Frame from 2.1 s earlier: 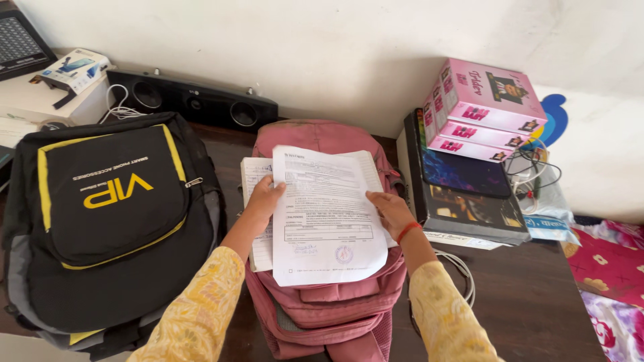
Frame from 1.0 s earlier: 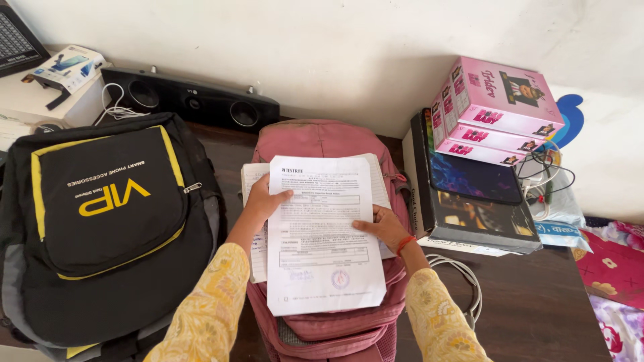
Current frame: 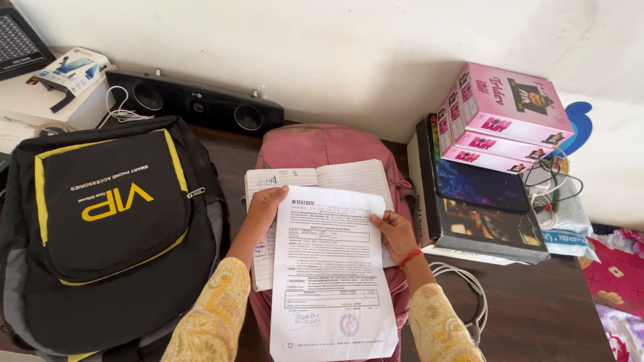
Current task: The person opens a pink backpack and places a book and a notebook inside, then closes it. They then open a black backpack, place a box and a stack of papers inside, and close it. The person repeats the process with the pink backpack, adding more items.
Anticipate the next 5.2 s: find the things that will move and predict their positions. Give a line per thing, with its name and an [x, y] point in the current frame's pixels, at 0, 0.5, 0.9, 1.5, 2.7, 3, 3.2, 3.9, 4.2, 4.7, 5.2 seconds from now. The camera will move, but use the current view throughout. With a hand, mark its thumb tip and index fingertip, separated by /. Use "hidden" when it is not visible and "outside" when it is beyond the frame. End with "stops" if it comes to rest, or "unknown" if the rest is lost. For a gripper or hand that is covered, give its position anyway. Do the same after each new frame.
stamped printed sheet: [332, 271] [332, 271] [333, 268] [333, 247] [475, 200] [393, 218] [342, 229] [328, 239] [326, 239] [325, 241] [334, 224]
printed sheet with dense text: hidden hidden hidden hidden [330, 242] [327, 243] [302, 265] hidden hidden hidden hidden
left hand: [287, 190]/[295, 196] [288, 190]/[295, 197] [290, 190]/[294, 201] [289, 192]/[288, 197] [286, 190]/[290, 193] [281, 188]/[289, 189] [278, 183]/[289, 188] [294, 200]/[289, 187] [294, 200]/[289, 188] [294, 201]/[289, 187] [299, 194]/[297, 185]
right hand: [372, 217]/[374, 219] [374, 216]/[373, 218] [377, 214]/[373, 213] [372, 216]/[372, 214] [440, 187]/[434, 183] [380, 204]/[391, 201] [361, 210]/[381, 200] [349, 214]/[370, 197] [349, 216]/[372, 199] [353, 215]/[375, 197] [367, 218]/[366, 212]

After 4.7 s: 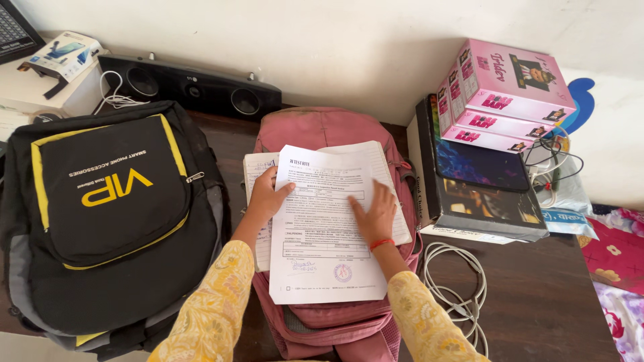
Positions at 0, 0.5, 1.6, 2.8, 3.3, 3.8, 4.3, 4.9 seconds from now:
stamped printed sheet: [325, 223] [333, 206] [338, 202] [338, 195] [360, 180] [355, 192] [359, 196] [381, 207]
notebook with clock cover: [324, 201] [324, 201] [324, 201] [324, 201] [322, 202] [325, 201] [342, 195] [351, 196]
left hand: [293, 185]/[288, 171] [299, 178]/[296, 169] [306, 196]/[306, 191] [292, 198]/[294, 179] [262, 194]/[245, 176] [270, 185]/[253, 176] [321, 161]/[302, 143] [365, 166]/[330, 153]
right hand: [352, 197]/[374, 179] [367, 200]/[366, 194] [367, 210]/[362, 198] [370, 201]/[362, 195] [376, 164]/[382, 135] [361, 177]/[366, 145] [374, 181]/[379, 164] [377, 180]/[367, 180]

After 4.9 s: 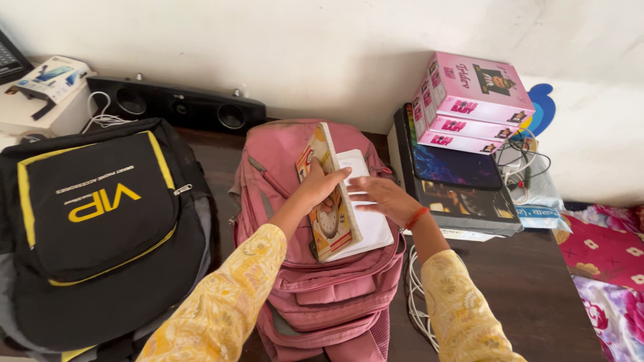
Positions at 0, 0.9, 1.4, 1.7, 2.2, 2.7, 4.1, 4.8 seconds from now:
stamped printed sheet: [364, 206] [351, 186] [351, 186] [351, 186] hidden hidden hidden hidden
notebook with clock cover: [337, 198] [324, 198] [329, 196] [331, 198] [349, 202] [349, 200] [363, 201] [376, 262]
left hand: [349, 169]/[317, 160] [306, 171]/[298, 164] [306, 169]/[301, 165] [316, 170]/[309, 167] [331, 206]/[312, 193] [332, 197]/[322, 196] [305, 243]/[313, 199] [332, 140]/[341, 128]
right hand: [362, 183]/[352, 185] [335, 192]/[318, 197] [349, 194]/[333, 198] [365, 179]/[334, 198] [392, 178]/[386, 179] [361, 202]/[372, 197] [388, 195]/[381, 198] [429, 248]/[403, 230]

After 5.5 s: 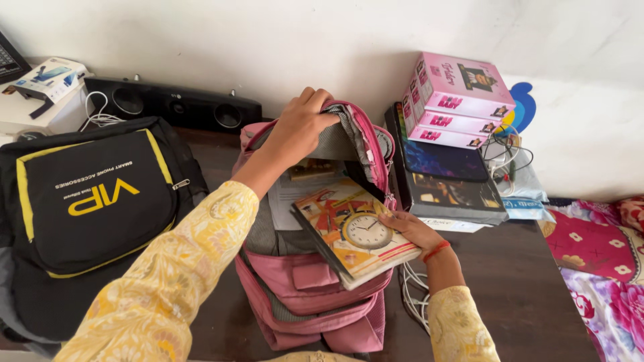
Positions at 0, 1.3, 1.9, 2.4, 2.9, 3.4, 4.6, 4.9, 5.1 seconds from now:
notebook with clock cover: [357, 229] [306, 197] hidden hidden hidden hidden hidden hidden hidden
pink backpack: [314, 226] [312, 228] [314, 227] [312, 213] stops
left hand: [316, 128]/[336, 121] [316, 160]/[322, 162] [322, 205]/[326, 175] [304, 235]/[301, 201] [294, 229]/[289, 201] [288, 231]/[287, 211] outside outside outside
right hand: [381, 215]/[373, 219] [336, 215]/[327, 207] [338, 211]/[343, 181] [328, 226]/[340, 194] [305, 212]/[322, 182] [305, 225]/[320, 174] [98, 204]/[118, 158] [102, 202]/[120, 165] [102, 201]/[120, 165]

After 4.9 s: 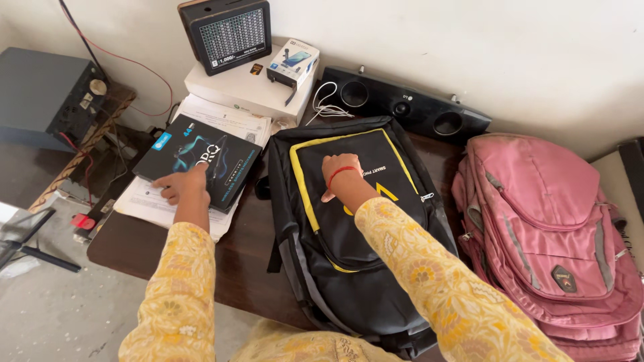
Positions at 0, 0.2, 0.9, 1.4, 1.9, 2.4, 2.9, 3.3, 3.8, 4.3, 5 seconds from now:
flat black and blue box: [198, 161] [199, 160] [193, 146] [192, 107] [322, 114] [401, 138] [447, 165] [416, 240] hidden hidden hidden
black and yellow VIP backpack: [362, 226] [362, 226] [362, 226] [362, 226] [362, 226] [362, 226] [369, 234] [406, 249] [432, 253] [407, 257] [379, 219]
left hand: [206, 163]/[152, 188] [210, 168]/[143, 191] [193, 142]/[161, 144] [215, 123]/[222, 73] [334, 154]/[365, 136] [395, 321]/[414, 265] [389, 246]/[382, 229] [426, 191]/[419, 173] [457, 210]/[453, 188] [439, 228]/[439, 209] [344, 189]/[348, 188]
right hand: [324, 203]/[336, 168] [325, 203]/[338, 168] [324, 204]/[336, 168] [305, 177]/[317, 152] [423, 114]/[378, 119] [451, 146]/[438, 145] [521, 178]/[494, 174] [475, 220]/[463, 223] [385, 177]/[383, 176] [373, 229]/[370, 231] [390, 172]/[377, 166]

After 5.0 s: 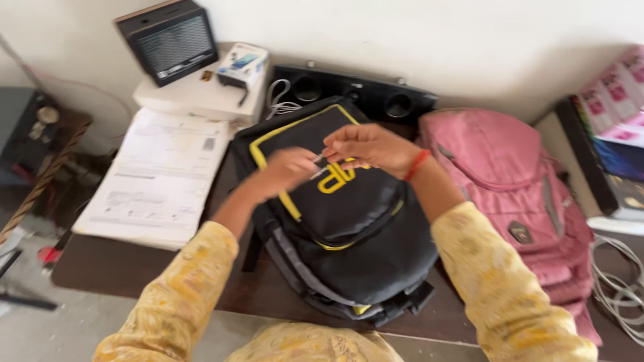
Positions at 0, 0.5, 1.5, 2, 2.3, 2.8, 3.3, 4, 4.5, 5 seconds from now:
thick stack of papers: [156, 176] [156, 176] [174, 168] [168, 158] [149, 155] [289, 144] [450, 176] [468, 203] [482, 207] [485, 204]
left hand: [306, 175]/[310, 175] [140, 198]/[102, 200] [157, 213]/[116, 209] [151, 205]/[120, 207] [128, 190]/[133, 202] [224, 124]/[236, 119] [384, 167]/[380, 161] [398, 203]/[381, 192] [415, 204]/[398, 180] [466, 232]/[460, 203]
right hand: [341, 149]/[331, 147] [318, 161]/[327, 146] [212, 191]/[222, 194] [203, 183]/[206, 180] [196, 151]/[194, 144] [334, 134]/[316, 139] [460, 189]/[448, 182] [464, 208]/[461, 202] [477, 211]/[470, 213] [479, 211]/[474, 208]

